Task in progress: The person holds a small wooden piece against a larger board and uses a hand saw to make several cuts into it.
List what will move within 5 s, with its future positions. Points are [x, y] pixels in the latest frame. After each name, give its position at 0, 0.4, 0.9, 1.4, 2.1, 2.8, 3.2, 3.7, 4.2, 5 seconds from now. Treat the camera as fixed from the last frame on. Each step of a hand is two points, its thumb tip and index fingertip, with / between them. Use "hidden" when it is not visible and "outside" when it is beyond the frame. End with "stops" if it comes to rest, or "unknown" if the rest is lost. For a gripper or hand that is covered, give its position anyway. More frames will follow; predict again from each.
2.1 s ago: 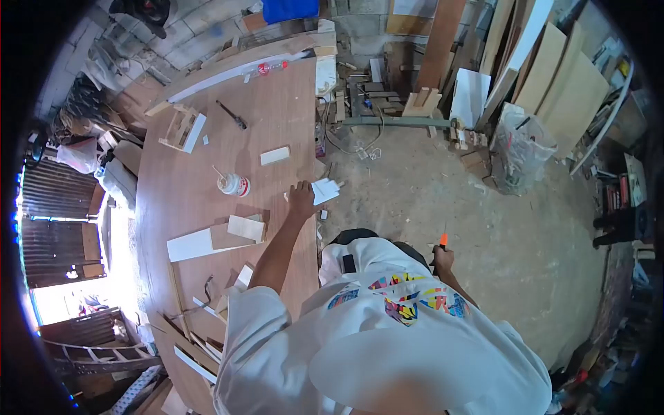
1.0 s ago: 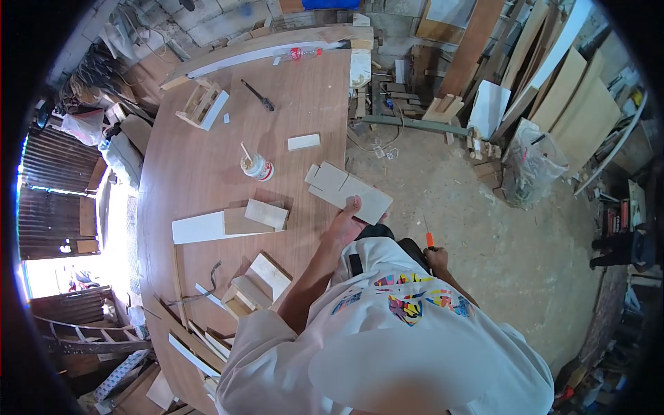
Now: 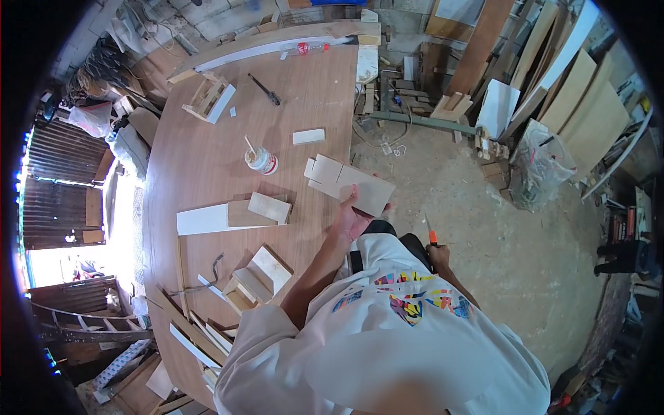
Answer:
white notched wooden board: [351, 185] [357, 183] [362, 180] [356, 182] [361, 189] [368, 196] [375, 202] [372, 203] [379, 200] [380, 204]
hand saw with orange and black handle: [433, 237] [432, 237] [433, 238] [431, 236] [433, 238] [432, 235] [424, 202] [424, 188] [444, 189] [443, 194]
left hand: [353, 186]/[366, 175] [360, 188]/[363, 181] [357, 203]/[351, 188] [350, 201]/[342, 187] [357, 208]/[348, 194] [361, 215]/[354, 204] [363, 217]/[363, 206] [358, 218]/[358, 203] [366, 200]/[348, 174] [357, 187]/[346, 179]
right hand: [428, 248]/[431, 251] [429, 249]/[431, 253] [430, 248]/[432, 252] [429, 247]/[431, 253] [429, 248]/[431, 254] [428, 247]/[431, 251] [416, 214]/[417, 225] [406, 202]/[407, 202] [425, 205]/[423, 204] [425, 214]/[428, 213]

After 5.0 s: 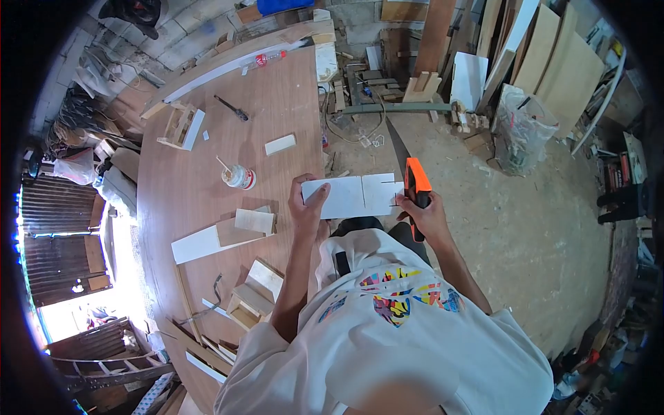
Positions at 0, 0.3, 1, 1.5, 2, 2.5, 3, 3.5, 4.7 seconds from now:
white notched wooden board: [352, 197] [353, 197] [354, 194] [353, 194] [341, 188] [327, 191] [327, 189] [330, 189] [332, 197]
hand saw with orange and black handle: [415, 174] [416, 176] [418, 174] [416, 174] [389, 169] [363, 175] [369, 176] [359, 176] [338, 152]
left hand: [326, 185]/[314, 179] [328, 185]/[317, 180] [328, 183]/[317, 177] [327, 184]/[315, 177] [322, 178]/[310, 174] [312, 185]/[298, 179] [323, 178]/[320, 176] [324, 177]/[322, 174] [324, 183]/[320, 180]
right hand: [400, 198]/[403, 197] [400, 201]/[403, 200] [402, 196]/[404, 194] [400, 196]/[401, 194] [376, 187]/[381, 187] [352, 188]/[358, 189] [358, 187]/[364, 190] [357, 201]/[360, 195] [325, 168]/[333, 165]

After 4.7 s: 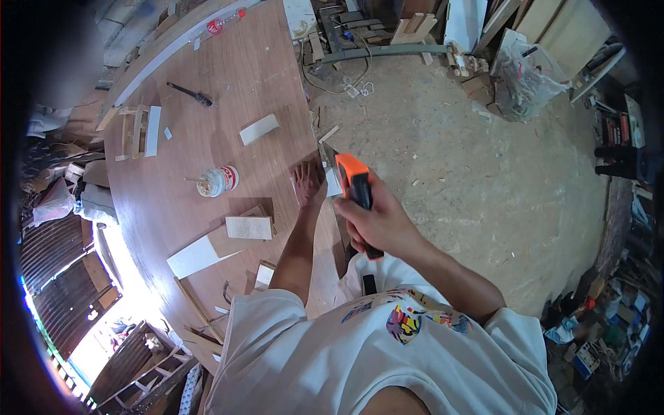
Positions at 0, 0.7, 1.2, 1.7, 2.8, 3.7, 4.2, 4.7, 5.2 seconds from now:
hand saw with orange and black handle: [351, 171] [322, 132] [325, 145] [332, 160] [326, 146] [341, 191] [338, 162] [333, 143] [335, 125]
right hand: [337, 200]/[345, 189] [305, 155]/[311, 148] [314, 165]/[317, 161] [315, 143]/[319, 148] [315, 156]/[316, 154] [336, 218]/[341, 223] [322, 171]/[331, 164] [323, 155]/[327, 156] [322, 143]/[323, 140]

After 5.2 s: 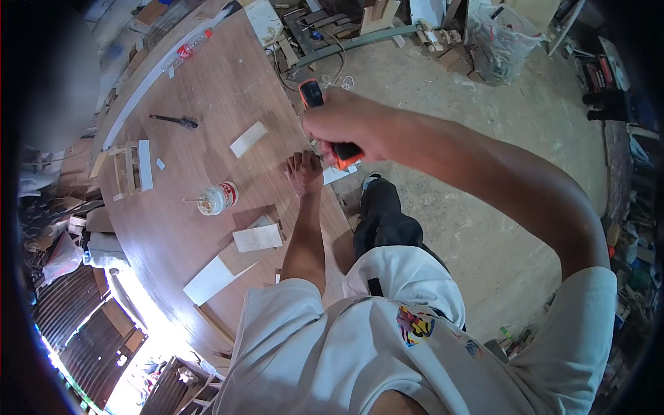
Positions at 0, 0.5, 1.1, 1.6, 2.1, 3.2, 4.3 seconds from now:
hand saw with orange and black handle: [320, 109] [320, 136] [325, 135] [329, 165] [335, 182] [339, 188] [391, 134]
right hand: [311, 129]/[311, 125] [318, 143]/[313, 144] [317, 146]/[319, 146] [329, 190]/[332, 186] [336, 209]/[340, 208] [340, 214]/[342, 212] [390, 166]/[394, 147]

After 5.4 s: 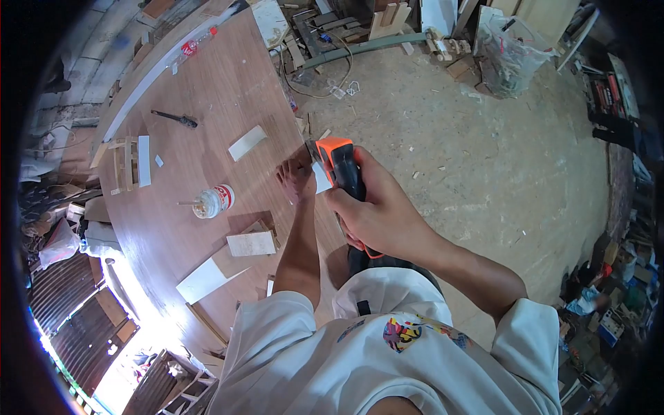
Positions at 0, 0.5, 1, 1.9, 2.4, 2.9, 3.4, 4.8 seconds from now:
hand saw with orange and black handle: [338, 161] [334, 172] [330, 178] [305, 148] [313, 147] [315, 144] [331, 166] [384, 157]
right hand: [327, 193]/[327, 169] [322, 209]/[319, 175] [309, 205]/[316, 189] [300, 167]/[302, 166] [310, 166]/[310, 163] [308, 154]/[308, 154] [322, 190]/[328, 187] [379, 198]/[383, 178]

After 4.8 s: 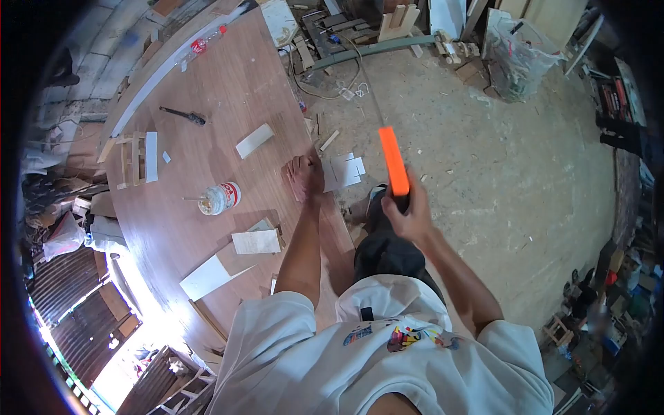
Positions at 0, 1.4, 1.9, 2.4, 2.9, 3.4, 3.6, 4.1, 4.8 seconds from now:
hand saw with orange and black handle: [392, 156] [334, 151] [323, 143] [314, 124] [321, 138] [329, 154] [327, 146] [340, 192] [338, 197]
right hand: [386, 198]/[391, 177] [319, 174]/[324, 163] [314, 154]/[316, 153] [302, 148]/[308, 142] [311, 150]/[313, 147] [313, 142]/[315, 143] [311, 149]/[317, 151] [338, 217]/[344, 216] [340, 222]/[344, 219]

